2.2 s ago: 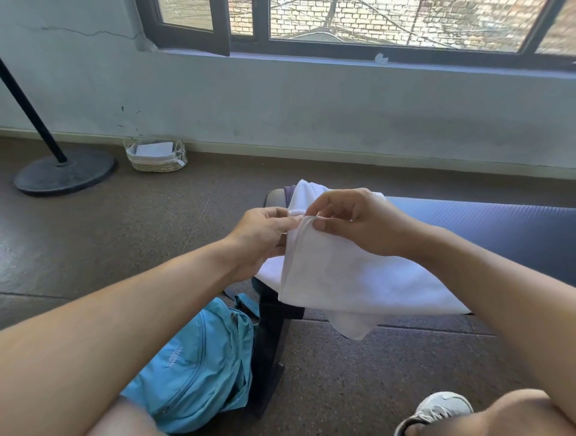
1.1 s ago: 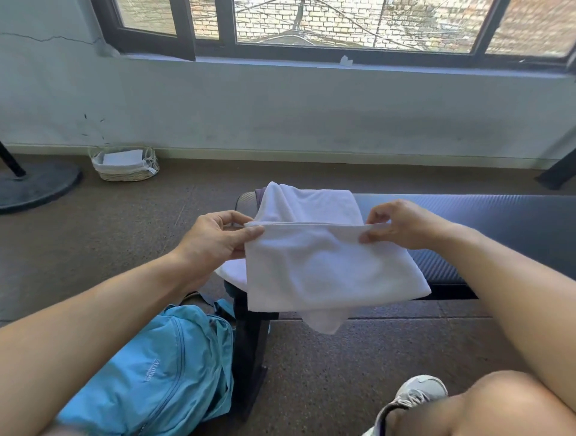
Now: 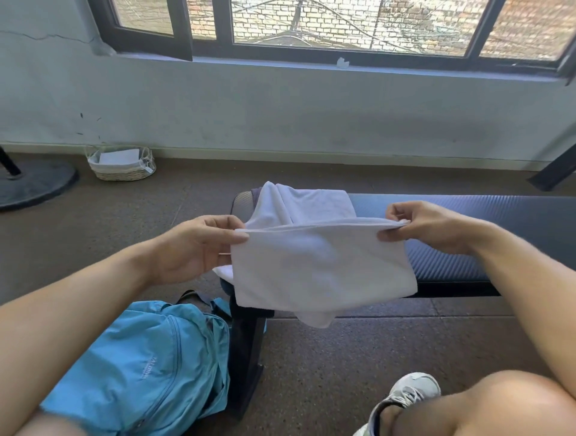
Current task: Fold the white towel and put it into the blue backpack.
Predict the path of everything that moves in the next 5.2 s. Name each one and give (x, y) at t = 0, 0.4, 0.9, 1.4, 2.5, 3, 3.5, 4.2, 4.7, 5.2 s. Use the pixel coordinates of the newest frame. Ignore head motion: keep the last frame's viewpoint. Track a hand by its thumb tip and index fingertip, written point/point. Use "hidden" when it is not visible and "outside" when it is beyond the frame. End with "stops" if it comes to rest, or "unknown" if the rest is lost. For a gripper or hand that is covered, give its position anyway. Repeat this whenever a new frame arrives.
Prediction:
white towel: (322, 265) (300, 271) (301, 262) (304, 267) (285, 280) (276, 281) (297, 273) (304, 233) (326, 236) (319, 234)
left hand: (250, 243)/(242, 240) (218, 238)/(209, 229) (215, 235)/(217, 231) (264, 211)/(265, 205) (274, 266)/(253, 248) (276, 237)/(264, 230) (272, 271)/(278, 256) (288, 226)/(276, 223) (322, 247)/(319, 214) (298, 240)/(315, 214)
right hand: (379, 238)/(399, 231) (381, 256)/(379, 249) (360, 213)/(357, 225) (295, 200)/(308, 207) (298, 258)/(266, 203) (289, 283)/(308, 261) (307, 247)/(297, 248) (318, 212)/(320, 223) (324, 219)/(329, 219) (323, 222)/(315, 218)

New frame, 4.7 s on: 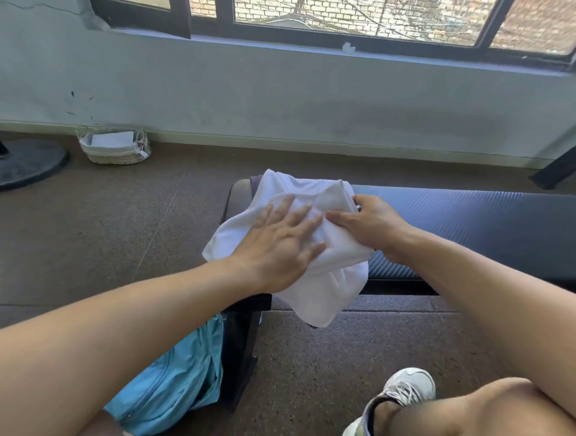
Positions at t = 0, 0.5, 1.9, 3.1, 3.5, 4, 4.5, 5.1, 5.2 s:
white towel: (328, 229) (322, 226) (268, 208) (192, 253) (191, 270) (178, 336) (176, 327) stops
blue backpack: (176, 378) (176, 378) (176, 378) (176, 378) (176, 378) (176, 378) (116, 361) (121, 359) (121, 359)
left hand: (324, 240)/(322, 206) (299, 232)/(317, 206) (244, 177)/(257, 191) (178, 203)/(209, 236) (165, 233)/(183, 260) (136, 341)/(128, 311) (183, 401)/(176, 374) (194, 388)/(188, 370) (195, 384)/(189, 368)
right hand: (327, 211)/(332, 211) (326, 214)/(318, 210) (260, 255)/(272, 229) (188, 243)/(209, 213) (174, 267)/(191, 202) (179, 335)/(178, 288) (184, 330)/(179, 293) stops

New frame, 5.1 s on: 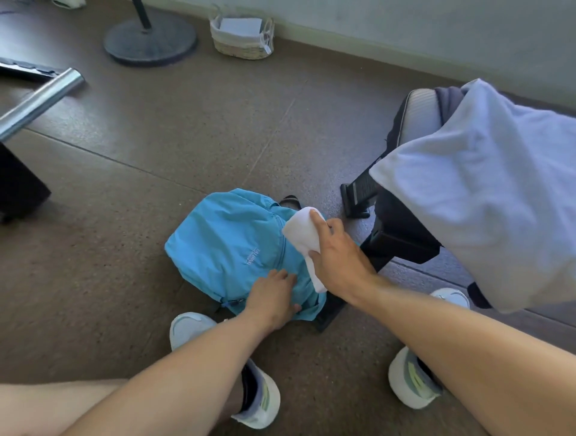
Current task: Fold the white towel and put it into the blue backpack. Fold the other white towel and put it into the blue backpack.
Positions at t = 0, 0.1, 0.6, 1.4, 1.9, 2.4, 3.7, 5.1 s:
white towel: (304, 243) (304, 243) (302, 249) (264, 242) (262, 238) (260, 249) hidden hidden
white towel: (495, 189) (495, 189) (495, 189) (495, 189) (495, 189) (495, 189) (495, 189) (510, 212)
blue backpack: (243, 252) (242, 252) (244, 249) (240, 250) (241, 241) (240, 240) (474, 385) (474, 385)
left hand: (298, 301)/(293, 282) (297, 297)/(293, 280) (252, 252)/(249, 257) (224, 215)/(221, 212) (247, 203)/(227, 220) (234, 198)/(224, 208) (477, 186)/(442, 131) (468, 157)/(458, 115)
right hand: (311, 249)/(314, 211) (311, 249)/(314, 211) (311, 263)/(306, 224) (264, 239)/(291, 221) (257, 240)/(286, 227) (257, 246)/(286, 229) (531, 157)/(551, 126) outside/(544, 204)

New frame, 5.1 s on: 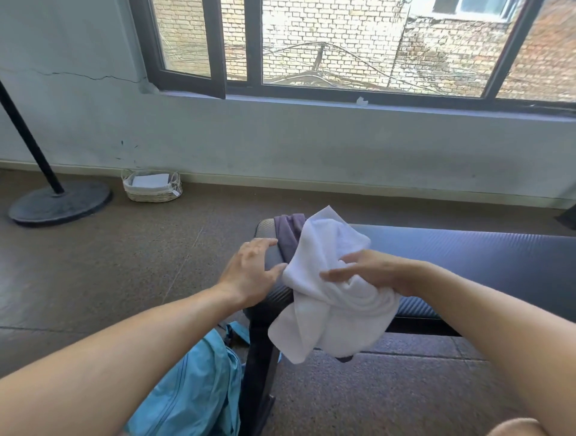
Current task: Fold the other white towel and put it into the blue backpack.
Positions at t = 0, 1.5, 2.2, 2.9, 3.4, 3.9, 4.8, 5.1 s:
white towel: (331, 288) (321, 326) (340, 324) (324, 313) (343, 310) (335, 304) (314, 323) (312, 321)
left hand: (283, 263)/(274, 238) (281, 209)/(303, 229) (325, 288)/(329, 285) (256, 277)/(253, 273) (220, 263)/(205, 269) (195, 232)/(194, 242) (302, 246)/(303, 261) (306, 253)/(312, 258)
right hand: (315, 276)/(329, 281) (323, 314)/(308, 293) (326, 262)/(327, 249) (404, 271)/(417, 271) (482, 269)/(483, 272) (460, 248)/(450, 254) (324, 271)/(310, 270) (312, 260)/(321, 272)

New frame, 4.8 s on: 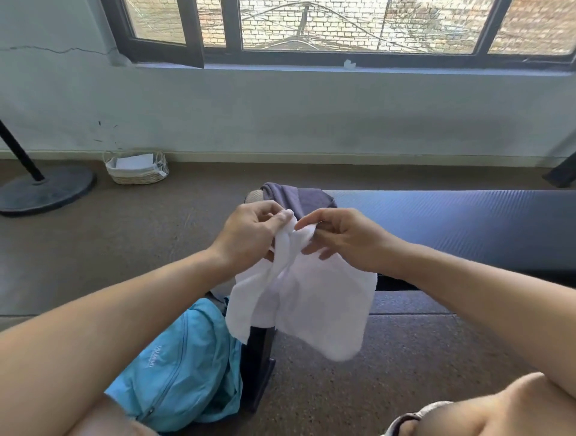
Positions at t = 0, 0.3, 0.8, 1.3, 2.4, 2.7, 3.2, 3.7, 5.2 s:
white towel: (306, 288) (304, 285) (308, 284) (307, 284) (250, 285) (270, 292) (294, 301) (291, 287) (285, 300)
left hand: (288, 210)/(290, 226) (292, 218)/(299, 222) (291, 222)/(305, 221) (294, 222)/(301, 222) (177, 207)/(191, 219) (189, 210)/(198, 222) (207, 234)/(215, 244) (202, 216)/(211, 230) (294, 241)/(288, 241)
right hand: (311, 234)/(297, 234) (298, 223)/(308, 235) (295, 215)/(303, 224) (291, 221)/(305, 230) (316, 278)/(323, 266) (330, 291)/(347, 277) (330, 283)/(340, 271) (341, 230)/(353, 230) (284, 239)/(296, 240)

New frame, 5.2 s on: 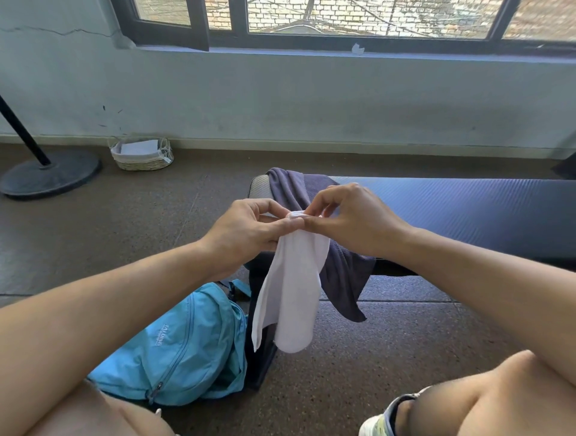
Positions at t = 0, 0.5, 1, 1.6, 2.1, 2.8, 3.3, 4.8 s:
white towel: (292, 279) (284, 292) (296, 282) (314, 274) (329, 237) (321, 237) (325, 164) (331, 214)
left hand: (302, 221)/(295, 222) (264, 224)/(259, 228) (269, 218)/(271, 222) (296, 260)/(304, 238) (290, 259)/(292, 260) (250, 205)/(251, 199) (245, 143)/(243, 132) (284, 220)/(286, 215)
right hand: (292, 219)/(304, 221) (307, 253)/(328, 242) (309, 246)/(329, 236) (296, 209)/(309, 212) (383, 157)/(383, 163) (399, 216)/(393, 209) (404, 149)/(410, 143) (380, 225)/(368, 221)

